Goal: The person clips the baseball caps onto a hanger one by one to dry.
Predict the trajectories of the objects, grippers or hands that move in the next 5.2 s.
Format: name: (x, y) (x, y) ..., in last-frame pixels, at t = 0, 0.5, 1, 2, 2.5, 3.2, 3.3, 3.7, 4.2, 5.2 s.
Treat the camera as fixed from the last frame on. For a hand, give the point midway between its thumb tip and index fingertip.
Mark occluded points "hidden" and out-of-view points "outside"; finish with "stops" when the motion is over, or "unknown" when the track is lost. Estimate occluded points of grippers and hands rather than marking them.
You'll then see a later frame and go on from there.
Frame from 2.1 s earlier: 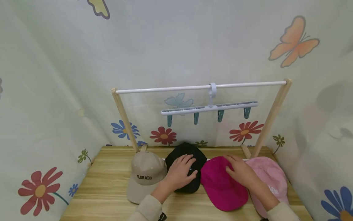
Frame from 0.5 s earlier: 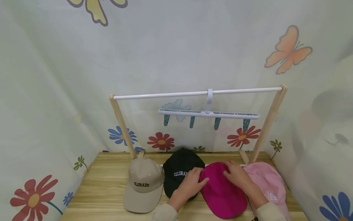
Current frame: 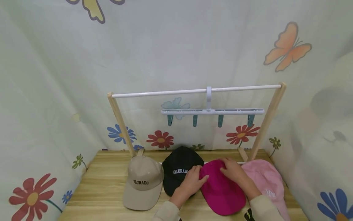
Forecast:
magenta baseball cap: (221, 187) (221, 187) (221, 187) (221, 189) (221, 192) (223, 191) (222, 191) (222, 191) (220, 191) (212, 187)
right hand: (221, 162) (218, 159) (217, 156) (219, 158) (220, 164) (220, 164) (220, 164) (220, 165) (219, 164) (217, 163)

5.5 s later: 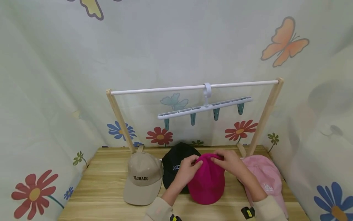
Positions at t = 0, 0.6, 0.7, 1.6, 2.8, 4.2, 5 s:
magenta baseball cap: (207, 179) (203, 175) (203, 175) (200, 171) (194, 162) (190, 151) (190, 148)
left hand: (205, 160) (202, 157) (202, 156) (197, 150) (192, 142) (190, 131) (191, 128)
right hand: (213, 158) (211, 157) (211, 157) (207, 153) (202, 143) (197, 132) (197, 129)

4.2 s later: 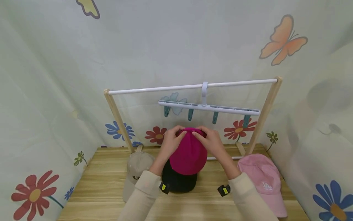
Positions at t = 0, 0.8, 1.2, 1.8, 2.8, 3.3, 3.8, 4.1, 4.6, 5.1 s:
magenta baseball cap: (189, 151) (189, 148) (192, 147) (196, 147) (195, 149) (193, 148) stops
left hand: (189, 131) (190, 127) (190, 121) (193, 112) stops
right hand: (196, 132) (195, 128) (197, 128) (200, 129) (199, 130) (198, 128) stops

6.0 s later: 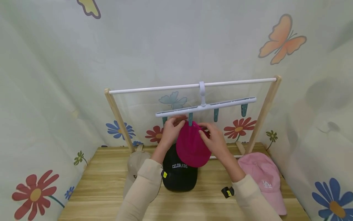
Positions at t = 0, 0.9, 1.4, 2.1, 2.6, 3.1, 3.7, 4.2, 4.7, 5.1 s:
left hand: (188, 118) (185, 147) (183, 157) (176, 165) (172, 165) (164, 163) (158, 161) (153, 158) (149, 155) (147, 154)
right hand: (201, 128) (195, 148) (194, 159) (188, 164) (184, 163) (179, 163) (172, 163) (168, 162) (163, 159) (159, 157)

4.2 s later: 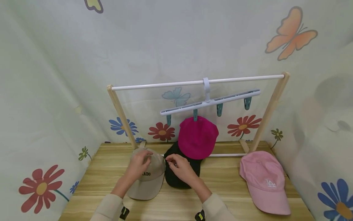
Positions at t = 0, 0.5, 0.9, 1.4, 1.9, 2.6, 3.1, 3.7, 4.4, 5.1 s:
beige Colorado baseball cap: (147, 174) (147, 174) (147, 174) (147, 174) (147, 173) (147, 175) (146, 177) (150, 179) (155, 181) (163, 180)
left hand: (155, 155) (152, 152) (149, 151) (147, 150) (146, 149) (147, 149) (148, 151) (149, 154) (155, 158) (162, 157)
right hand: (170, 160) (165, 156) (162, 154) (159, 152) (157, 150) (154, 151) (153, 154) (153, 156) (159, 159) (165, 158)

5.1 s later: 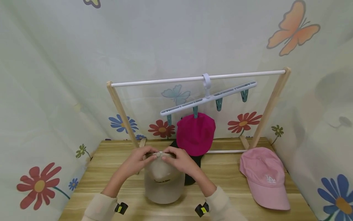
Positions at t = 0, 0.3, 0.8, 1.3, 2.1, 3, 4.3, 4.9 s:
beige Colorado baseball cap: (164, 177) (169, 177) (176, 179) (184, 180) (192, 182) (197, 178) (192, 172) (191, 167)
left hand: (162, 154) (167, 154) (175, 155) (181, 158) (189, 160) (195, 155) (190, 148) (189, 143)
right hand: (165, 156) (171, 156) (179, 157) (186, 159) (193, 161) (200, 156) (194, 149) (193, 144)

